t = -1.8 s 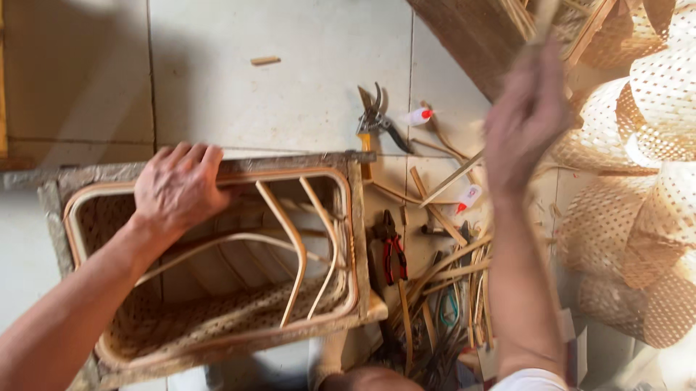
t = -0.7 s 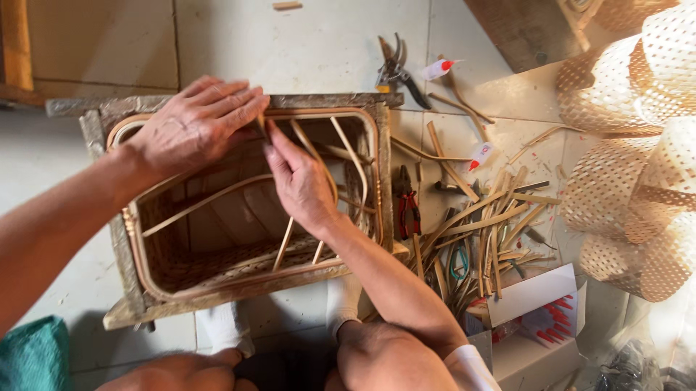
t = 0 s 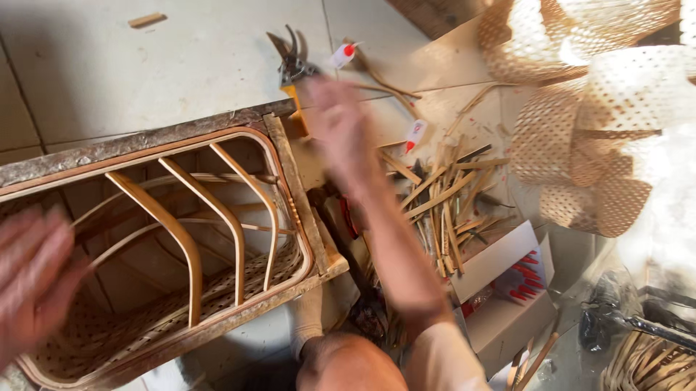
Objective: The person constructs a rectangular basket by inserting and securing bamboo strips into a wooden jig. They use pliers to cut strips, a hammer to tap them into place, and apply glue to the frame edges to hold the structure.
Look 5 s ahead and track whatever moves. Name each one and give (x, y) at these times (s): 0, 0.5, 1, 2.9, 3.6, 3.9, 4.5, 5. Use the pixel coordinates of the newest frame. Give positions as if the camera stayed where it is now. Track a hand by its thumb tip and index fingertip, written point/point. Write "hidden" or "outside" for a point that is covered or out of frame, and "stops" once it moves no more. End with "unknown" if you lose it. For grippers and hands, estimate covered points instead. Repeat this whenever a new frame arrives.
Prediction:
wooden jig with woven basket: (152, 248) (146, 250) (153, 243) (157, 239) (148, 235) (110, 263) (159, 232) (142, 243)
bent bamboo strip: (383, 90) (364, 33) (164, 300) (133, 251) stops
bent bamboo strip: (381, 81) (381, 81) (381, 81) outside (109, 317) (110, 308) (130, 291) (78, 278)
left hand: (95, 273)/(80, 236) (154, 367)/(142, 325) (161, 379)/(140, 343) (126, 374)/(109, 339) outside/(92, 365) outside outside/(1, 183) (109, 390)/(108, 352)
right hand: (310, 128)/(309, 107) (375, 48)/(372, 45) (101, 207)/(81, 167) (400, 24)/(407, 9) (34, 238)/(4, 194) (25, 243)/outside (35, 233)/(20, 196) (379, 168)/(380, 158)

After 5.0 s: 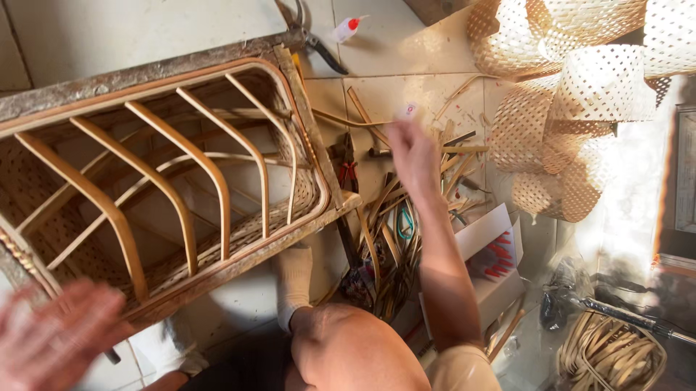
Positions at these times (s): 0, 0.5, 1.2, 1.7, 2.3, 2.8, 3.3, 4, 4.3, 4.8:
wooden jig with woven basket: (152, 190) (137, 203) (127, 201) (83, 213) (83, 213) (130, 208) (125, 218) (117, 210) (122, 202) (143, 197)
dark hammer: (346, 239) (338, 237) (327, 234) (177, 129) (5, 85) outside outside outside (137, 240) (237, 47)
left hand: (119, 329)/(121, 288) (159, 371)/(146, 299) (153, 375)/(145, 299) outside outside (41, 327)/(3, 297) outside/(15, 312) outside (10, 342)/(0, 326) (133, 330)/(103, 304)
right hand: (380, 128)/(380, 121) (341, 202)/(340, 189) (348, 259)/(344, 243) (235, 160)/(220, 139) (82, 121)/(75, 102) outside outside (66, 342)/(33, 317) (209, 254)/(194, 234) (267, 80)/(268, 93)

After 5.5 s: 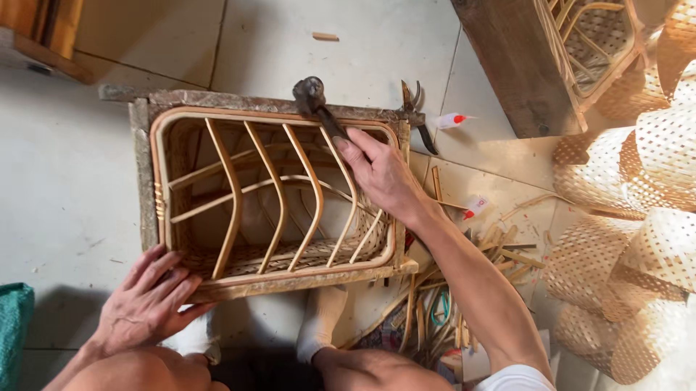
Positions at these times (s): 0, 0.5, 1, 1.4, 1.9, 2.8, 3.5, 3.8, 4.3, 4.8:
wooden jig with woven basket: (272, 195) (270, 199) (258, 196) (269, 185) (276, 125) (315, 175) (292, 178) (301, 166) (296, 175) (297, 177)
dark hammer: (324, 116) (343, 131) (441, 171) (425, 256) (464, 151) (436, 240) (307, 128) (232, 183) (243, 168) (207, 294)
left hand: (210, 305)/(197, 276) (209, 303)/(200, 274) (191, 302)/(183, 275) (178, 289)/(175, 262) (167, 195)/(129, 167) (238, 158)/(221, 117) (200, 235)/(190, 206) (204, 251)/(195, 221) (192, 263)/(194, 233) (147, 255)/(191, 235)
right hand: (344, 151)/(339, 153) (360, 164)/(354, 156) (444, 209)/(431, 206) (428, 289)/(427, 269) (452, 182)/(457, 173) (422, 256)/(412, 256) (324, 176)/(316, 157) (264, 211)/(255, 184) (266, 204)/(264, 193) (237, 317)/(224, 276)

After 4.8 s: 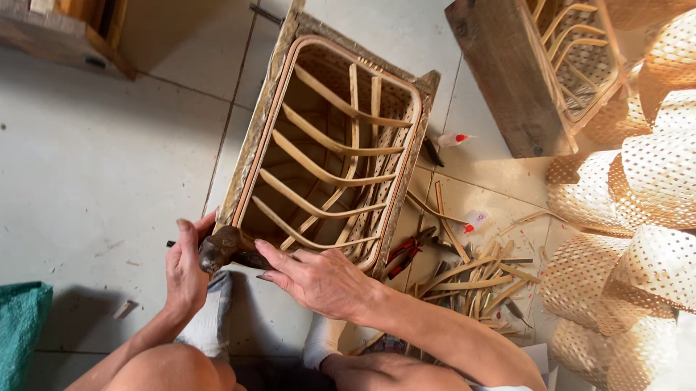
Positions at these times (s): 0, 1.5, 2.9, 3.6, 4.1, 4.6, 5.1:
wooden jig with woven basket: (326, 157) (338, 159) (336, 152) (341, 146) (338, 158) (336, 147) (346, 156)
dark hammer: (241, 252) (394, 304) (342, 11) (477, 226) (376, 321) (377, 308) (377, 308)
small glue bottle with red cap: (451, 139) (451, 139) (451, 139) (451, 139) (451, 139) (451, 139) (464, 146)
left hand: (182, 216)/(220, 207) (247, 267)/(292, 249) (241, 211)/(233, 185) (259, 274)/(290, 251) (262, 275)/(304, 247) (264, 265)/(284, 221) (277, 272)/(280, 227)
right hand: (268, 277)/(258, 238) (403, 327)/(408, 299) (356, 29)/(348, 42) (465, 255)/(465, 241) (378, 337)/(380, 330) (427, 253)/(429, 249) (465, 137)/(472, 140)

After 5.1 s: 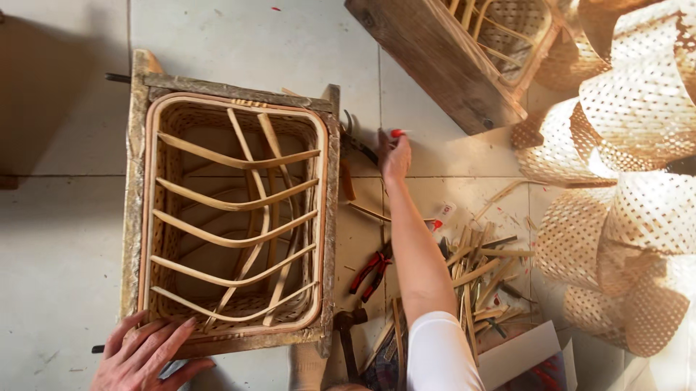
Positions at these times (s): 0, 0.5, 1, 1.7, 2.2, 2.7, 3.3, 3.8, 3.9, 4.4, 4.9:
wooden jig with woven basket: (234, 215) (222, 232) (209, 233) (214, 226) (214, 227) (225, 224) (230, 223) (234, 219) stops
small glue bottle with red cap: (391, 137) (285, 142) (240, 119) (250, 115) (262, 120) (294, 123) (318, 125) (346, 123) (345, 122) (364, 148) (345, 196)
left hand: (203, 361)/(186, 316) (198, 374)/(177, 336) (192, 374)/(168, 336) (190, 367)/(170, 332) (185, 362)/(167, 329) (190, 361)/(173, 328) (190, 356)/(173, 325) (192, 355)/(178, 322) (192, 356)/(178, 322) (189, 352)/(175, 321) (181, 340)/(160, 312)
right hand: (383, 132)/(393, 132) (286, 164)/(291, 128) (245, 138)/(242, 105) (253, 131)/(249, 101) (268, 134)/(268, 108) (296, 137)/(298, 112) (320, 141)/(324, 115) (342, 135)/(350, 111) (343, 134)/(351, 113) (352, 164)/(364, 155) (351, 192)/(339, 203)

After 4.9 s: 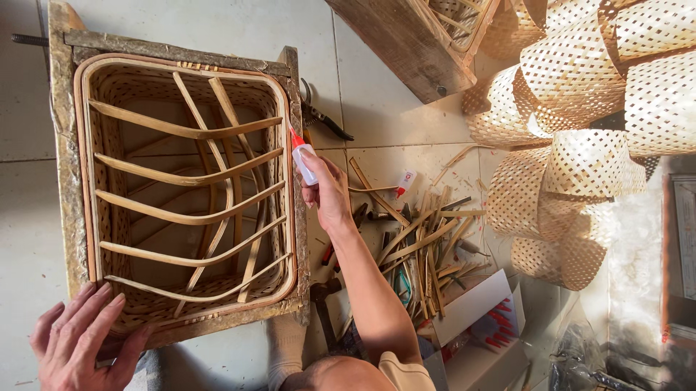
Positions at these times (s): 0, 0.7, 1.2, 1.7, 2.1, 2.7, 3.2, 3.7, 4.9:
wooden jig with woven basket: (187, 190) (188, 190) (183, 195) (181, 199) (179, 203) (178, 213) (181, 200) (176, 206) (172, 206)
small glue bottle with red cap: (304, 161) (307, 201) (306, 228) (302, 248) (306, 279) (311, 328) (314, 319) (304, 318) (229, 345)
left hand: (145, 325)/(116, 298) (146, 331)/(116, 304) (143, 334)/(113, 307) (142, 336)/(112, 311) (145, 338)/(114, 316) (135, 347)/(58, 321) (132, 365)/(61, 322) (125, 368)/(75, 326) (122, 372)/(66, 326)
right hand: (311, 154)/(300, 169) (311, 196)/(301, 204) (312, 224)/(301, 232) (308, 247)/(299, 256) (311, 277)/(303, 287) (314, 325)/(307, 338) (314, 329)/(318, 299) (309, 327)/(306, 302) (236, 354)/(226, 331)

